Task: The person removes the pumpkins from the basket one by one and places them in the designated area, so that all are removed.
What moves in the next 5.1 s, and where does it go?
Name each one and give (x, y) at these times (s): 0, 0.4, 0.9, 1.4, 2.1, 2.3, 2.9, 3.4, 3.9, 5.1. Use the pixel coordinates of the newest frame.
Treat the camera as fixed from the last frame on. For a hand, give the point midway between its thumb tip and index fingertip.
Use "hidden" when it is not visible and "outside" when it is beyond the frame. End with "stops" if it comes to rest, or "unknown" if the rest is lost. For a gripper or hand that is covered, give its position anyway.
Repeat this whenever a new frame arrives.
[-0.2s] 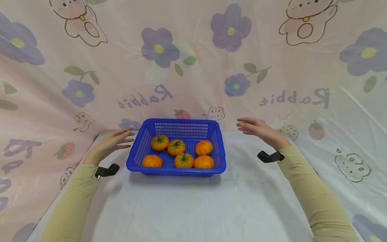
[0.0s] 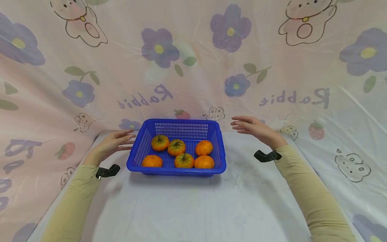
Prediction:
left hand: (133, 133) (134, 138) (136, 142) stops
right hand: (237, 121) (226, 120) (213, 128) (200, 137) (199, 144) (200, 146) (201, 148) (202, 149) (202, 149) (197, 143)

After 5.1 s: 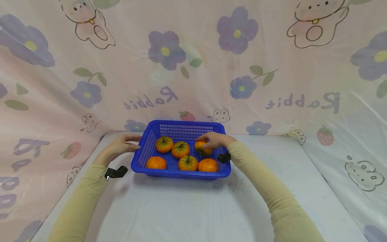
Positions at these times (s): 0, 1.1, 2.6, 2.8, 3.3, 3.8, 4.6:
small orange pumpkin: (204, 147) (207, 136) (247, 144) (247, 147) (243, 149) stops
right hand: (201, 145) (207, 131) (254, 140) (255, 144) (252, 147) stops

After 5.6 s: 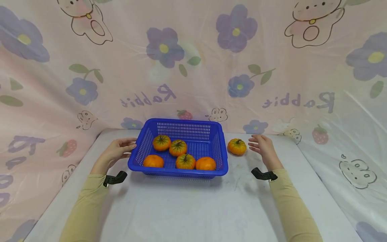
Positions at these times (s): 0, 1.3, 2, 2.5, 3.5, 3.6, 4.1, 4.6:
right hand: (256, 135) (216, 129) (197, 139) (192, 142) (187, 151) (187, 152) (187, 155) (187, 156)

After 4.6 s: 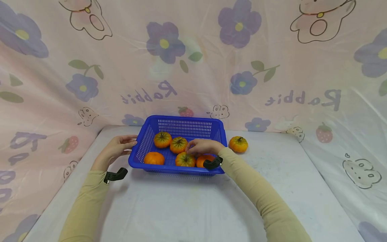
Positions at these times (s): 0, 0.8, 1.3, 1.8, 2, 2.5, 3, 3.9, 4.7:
small orange pumpkin: (185, 160) (185, 160) (184, 159) (184, 156) (186, 151) (196, 143) (214, 132) (245, 130) (259, 140)
right hand: (188, 154) (186, 155) (185, 155) (187, 148) (189, 145) (200, 137) (220, 126) (256, 126) (271, 139)

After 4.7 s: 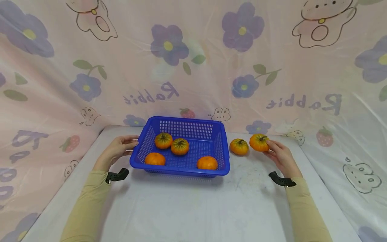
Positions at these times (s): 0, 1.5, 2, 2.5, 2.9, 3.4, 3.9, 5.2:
right hand: (272, 141) (269, 149) (269, 149) (270, 149) (274, 149) (278, 141) (268, 132) (213, 141)

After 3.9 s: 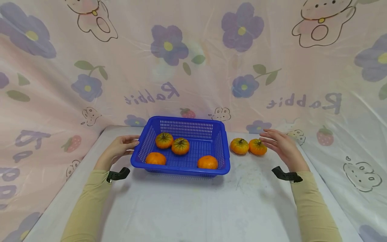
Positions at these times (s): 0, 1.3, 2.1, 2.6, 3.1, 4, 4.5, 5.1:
right hand: (268, 131) (213, 141) (206, 160) (207, 163) (207, 164) (207, 164) (207, 160) (204, 153)

